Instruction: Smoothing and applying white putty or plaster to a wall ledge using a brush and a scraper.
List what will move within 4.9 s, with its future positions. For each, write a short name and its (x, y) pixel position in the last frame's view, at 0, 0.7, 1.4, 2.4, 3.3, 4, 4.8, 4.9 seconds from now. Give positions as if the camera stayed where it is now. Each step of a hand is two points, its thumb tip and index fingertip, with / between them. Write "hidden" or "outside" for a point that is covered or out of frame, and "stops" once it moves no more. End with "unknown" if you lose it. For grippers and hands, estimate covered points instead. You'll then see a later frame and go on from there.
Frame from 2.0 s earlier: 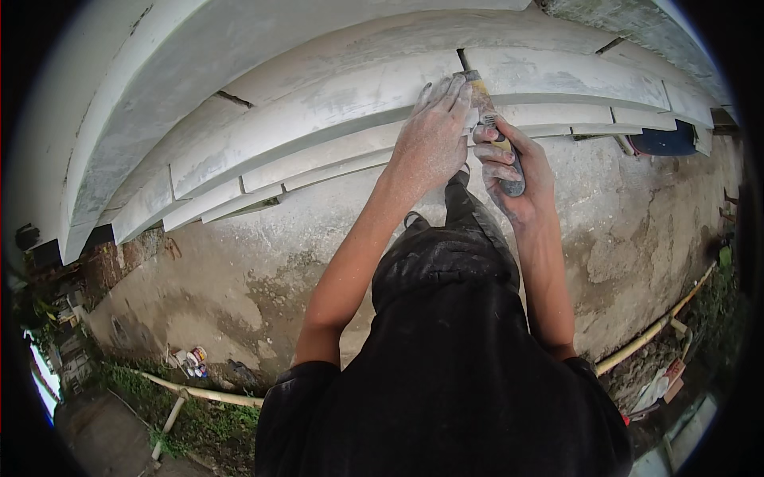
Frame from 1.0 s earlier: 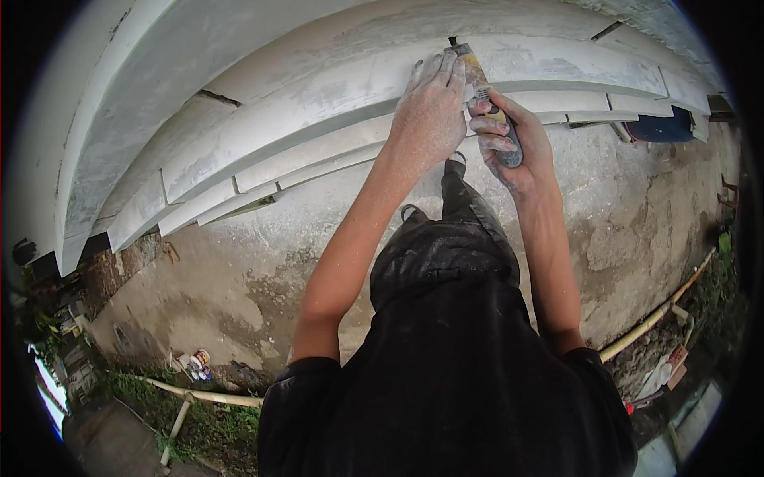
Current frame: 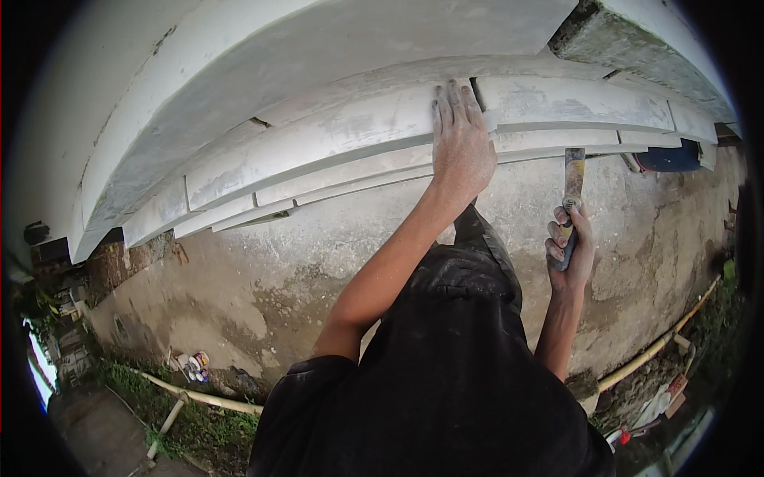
putty scraper with black and yellow handle: (571, 209) (546, 203) (498, 175) (486, 167) (479, 150) (467, 165) (489, 180) (494, 177)
folded white sandpaper: (489, 123) (450, 202) (466, 141) (445, 121) (449, 92) (439, 113) (457, 164) (460, 159)
left hand: (493, 138)/(476, 94) (458, 203)/(455, 184) (484, 140)/(466, 137) (463, 112)/(439, 127) (461, 99)/(434, 110) (455, 107)/(424, 119) (472, 166)/(476, 138) (471, 163)/(475, 136)
right hand: (573, 210)/(570, 202) (556, 203)/(545, 192) (505, 172)/(495, 142) (492, 153)/(471, 145) (480, 134)/(462, 124) (487, 209)/(465, 155) (487, 219)/(484, 204) (490, 216)/(486, 198)

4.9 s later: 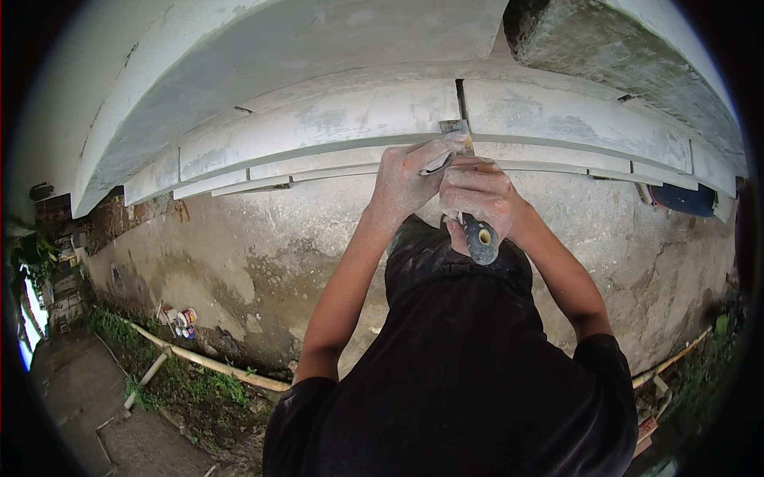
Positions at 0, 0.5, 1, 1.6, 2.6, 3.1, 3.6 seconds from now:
putty scraper with black and yellow handle: (467, 188) (463, 193) (468, 176) (472, 161) (479, 161) (475, 149) (478, 134)
folded white sandpaper: (436, 163) (436, 171) (441, 152) (443, 139) (451, 138) (447, 128) (445, 113)
left hand: (449, 169)/(455, 141) (449, 174)/(461, 142) (451, 165)/(463, 133) (450, 150)/(461, 120) (455, 146)/(463, 119) (456, 136)/(461, 112) (449, 123)/(453, 96)
right hand: (454, 229)/(449, 211) (458, 229)/(444, 218) (460, 211)/(448, 199) (466, 194)/(464, 183) (466, 189)/(464, 179) (466, 178)/(467, 167) (473, 165)/(473, 149)

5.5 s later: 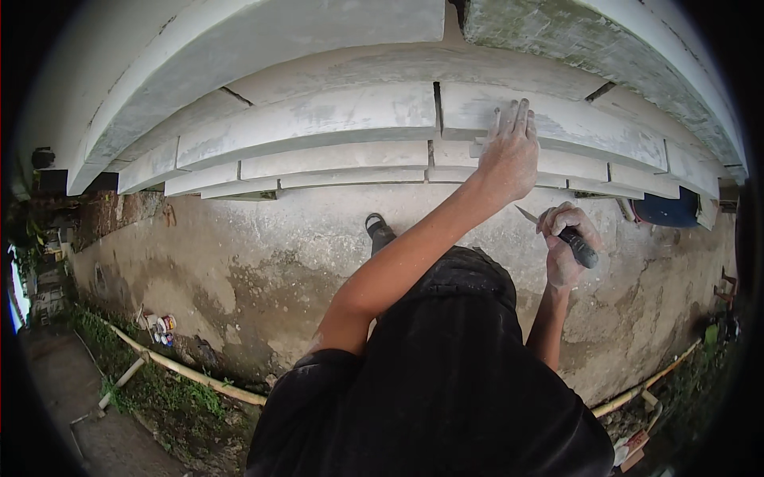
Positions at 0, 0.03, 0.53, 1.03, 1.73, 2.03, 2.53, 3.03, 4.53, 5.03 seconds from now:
putty scraper with black and yellow handle: (561, 233) (560, 232) (552, 235) (550, 229) (441, 173) (433, 158) (440, 158) (440, 156) (441, 139) (442, 135)
folded white sandpaper: (480, 147) (484, 145) (439, 140) (425, 148) (402, 161) (402, 174) (420, 196) (420, 192) (425, 176) (425, 172)
left hand: (515, 148)/(511, 104) (521, 150)/(521, 109) (488, 139)/(478, 97) (469, 141)/(458, 96) (422, 165)/(429, 149) (415, 143)/(427, 132) (422, 136)/(436, 134) (422, 132)/(436, 127) (432, 128)/(435, 133) (432, 125)/(436, 128)
right hand: (548, 240)/(555, 231) (546, 240)/(553, 232) (539, 245)/(544, 234) (537, 240)/(541, 228) (430, 219)/(409, 189) (418, 194)/(403, 172) (426, 179)/(418, 167) (425, 173)/(411, 158) (433, 163)/(430, 150) (433, 159)/(428, 147)

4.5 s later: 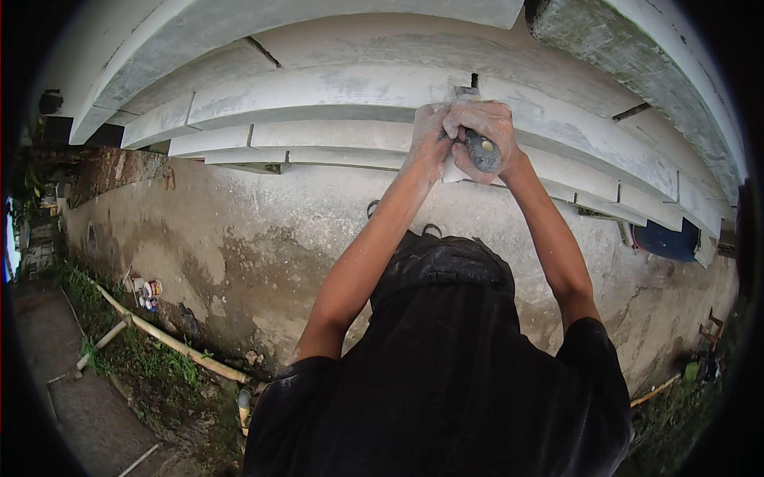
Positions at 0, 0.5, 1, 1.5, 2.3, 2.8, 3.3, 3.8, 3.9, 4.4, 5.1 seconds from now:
putty scraper with black and yellow handle: (473, 129) (474, 126) (567, 164) (597, 239) (589, 234) (588, 240) (590, 239) (586, 225) (584, 220) (590, 230) (588, 225)
folded white sandpaper: (449, 165) (449, 161) (428, 108) (428, 154) (429, 156) hidden hidden hidden hidden (387, 78) (303, 83)
left hand: (463, 117)/(466, 123) (463, 115)/(467, 119) (444, 115)/(435, 85) (470, 132)/(462, 84) (470, 141)/(478, 92) (483, 137)/(484, 89) (483, 139)/(480, 89) (425, 109)/(399, 70) (445, 112)/(419, 72) (401, 80)/(385, 64) (312, 80)/(297, 75)
right hand: (463, 151)/(463, 137) (463, 148)/(461, 134) (549, 178)/(556, 165) (584, 239)/(589, 232) (575, 235)/(582, 227) (572, 240)/(579, 233) (574, 240)/(581, 232) (570, 226)/(577, 219) stops

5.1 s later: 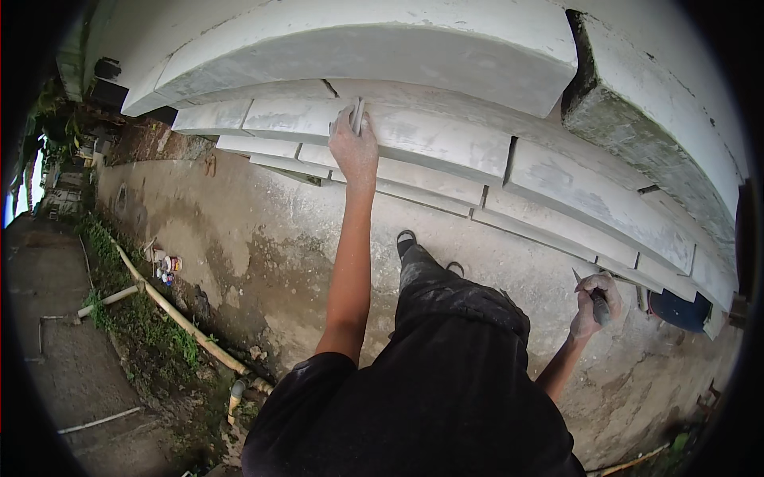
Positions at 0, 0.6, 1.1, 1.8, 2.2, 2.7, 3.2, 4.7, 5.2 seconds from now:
putty scraper with black and yellow handle: (594, 293) (598, 290) (608, 309) (582, 253) (573, 250) (573, 246) (575, 245) (467, 157) (454, 136)
folded white sandpaper: (357, 116) hidden hidden hidden hidden hidden hidden (321, 140) (316, 170)
left hand: (366, 115)/(353, 107) (507, 167)/(503, 146) (474, 172)/(489, 142) (523, 194)/(537, 170) (537, 211)/(565, 186) (518, 192)/(532, 161) (478, 173)/(488, 145) (326, 152)/(309, 131) (319, 182)/(327, 176)
right hand: (581, 292)/(587, 286) (585, 288)/(592, 281) (594, 305)/(600, 301) (576, 247)/(587, 208) (566, 247)/(586, 202) (572, 244)/(591, 201) (574, 245)/(592, 201) (503, 148)/(502, 147) (468, 133)/(477, 137)

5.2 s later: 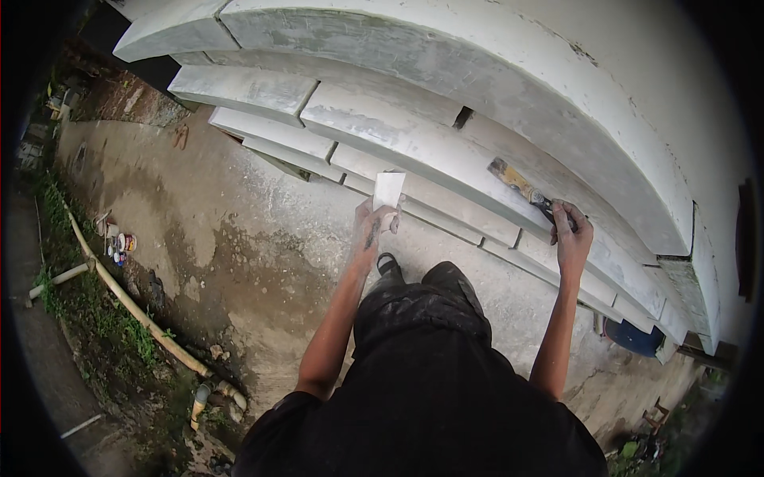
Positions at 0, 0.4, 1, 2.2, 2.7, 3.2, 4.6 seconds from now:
putty scraper with black and yellow handle: (536, 198) (474, 153) (460, 143) (380, 102) (359, 88) (529, 212) (450, 155)
folded white sandpaper: (388, 194) (394, 182) (377, 181) (357, 179) (352, 163) (508, 234) (439, 169)
left hand: (393, 210)/(399, 203) (400, 194)/(396, 192) (381, 188)/(377, 189) (359, 189)/(354, 175) (362, 170)/(348, 151) (481, 236)/(501, 194) (426, 184)/(428, 146)
right hand: (555, 203)/(553, 204) (503, 161)/(507, 162) (491, 142)/(494, 142) (396, 94)/(408, 105) (372, 84)/(383, 87) (547, 210)/(547, 208) (469, 151)/(473, 151)

